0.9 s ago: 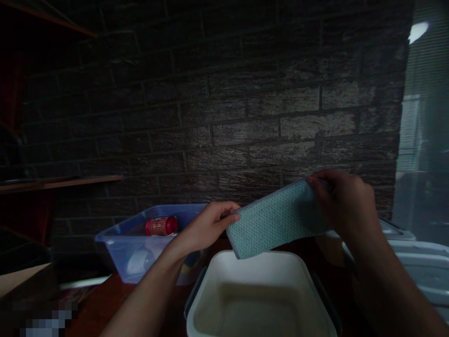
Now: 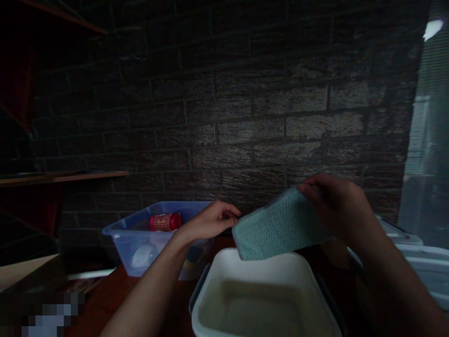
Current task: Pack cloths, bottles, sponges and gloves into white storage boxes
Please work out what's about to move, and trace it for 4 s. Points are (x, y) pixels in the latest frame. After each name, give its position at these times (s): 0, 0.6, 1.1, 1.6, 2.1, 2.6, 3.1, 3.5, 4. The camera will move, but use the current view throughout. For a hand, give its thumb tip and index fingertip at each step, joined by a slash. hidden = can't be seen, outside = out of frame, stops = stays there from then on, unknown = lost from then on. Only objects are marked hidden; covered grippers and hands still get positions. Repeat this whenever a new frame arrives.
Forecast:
teal woven cleaning cloth: (282, 226) (260, 260) (269, 264) (272, 260) (275, 272) (237, 228) (238, 196) (233, 193) (249, 205)
left hand: (241, 220)/(244, 218) (261, 214)/(255, 224) (256, 217)/(256, 217) (246, 205)/(246, 212) (257, 220)/(253, 231) (202, 180)/(201, 188) (198, 176)/(198, 184) (193, 175)/(193, 184) (208, 189)/(209, 197)
right hand: (302, 188)/(301, 192) (276, 219)/(270, 217) (270, 222)/(272, 232) (278, 194)/(280, 213) (258, 213)/(265, 229) (261, 248)/(263, 250) (277, 189)/(271, 191) (264, 205)/(260, 195) (291, 192)/(294, 211)

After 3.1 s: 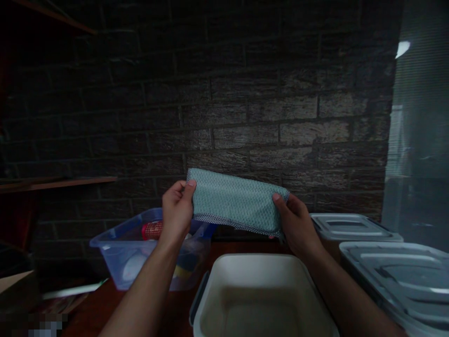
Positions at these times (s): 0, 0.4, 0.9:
teal woven cleaning cloth: (236, 202) (233, 199) (248, 210)
left hand: (196, 183)/(196, 190) (192, 182)/(191, 190) (207, 196)/(207, 203)
right hand: (275, 194)/(269, 196) (263, 211)/(258, 200) (288, 197)/(291, 216)

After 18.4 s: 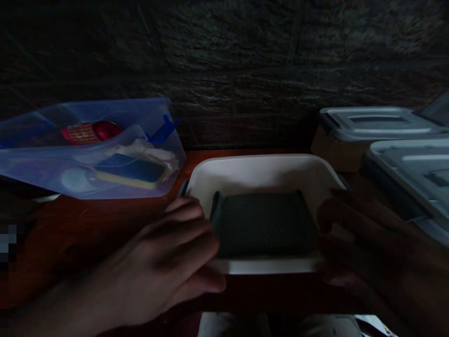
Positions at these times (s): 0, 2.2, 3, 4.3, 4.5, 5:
red roll of trash bags with white label: (91, 132) (86, 141) hidden hidden hidden hidden
left hand: (222, 273)/(200, 272) (80, 117)/(84, 120) unknown

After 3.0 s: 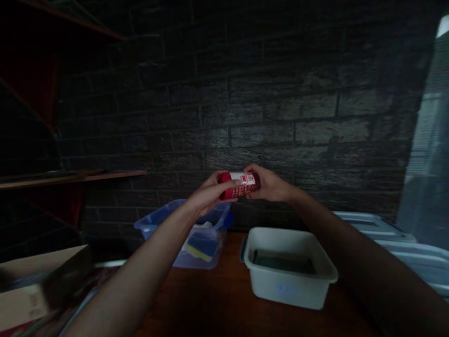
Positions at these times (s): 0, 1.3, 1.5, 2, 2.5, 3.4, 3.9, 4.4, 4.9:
red roll of trash bags with white label: (239, 184) (282, 202) stops
left hand: (241, 182)/(234, 175) (279, 196)/(266, 173) (280, 198)/(269, 174) (269, 195)/(268, 178) (280, 199)/(269, 176) (281, 203)/(270, 177) (280, 202)/(269, 177) stops
right hand: (249, 198)/(243, 176) (293, 194)/(289, 171) (292, 195)/(289, 171) (289, 196)/(285, 172) (287, 206)/(286, 172) stops

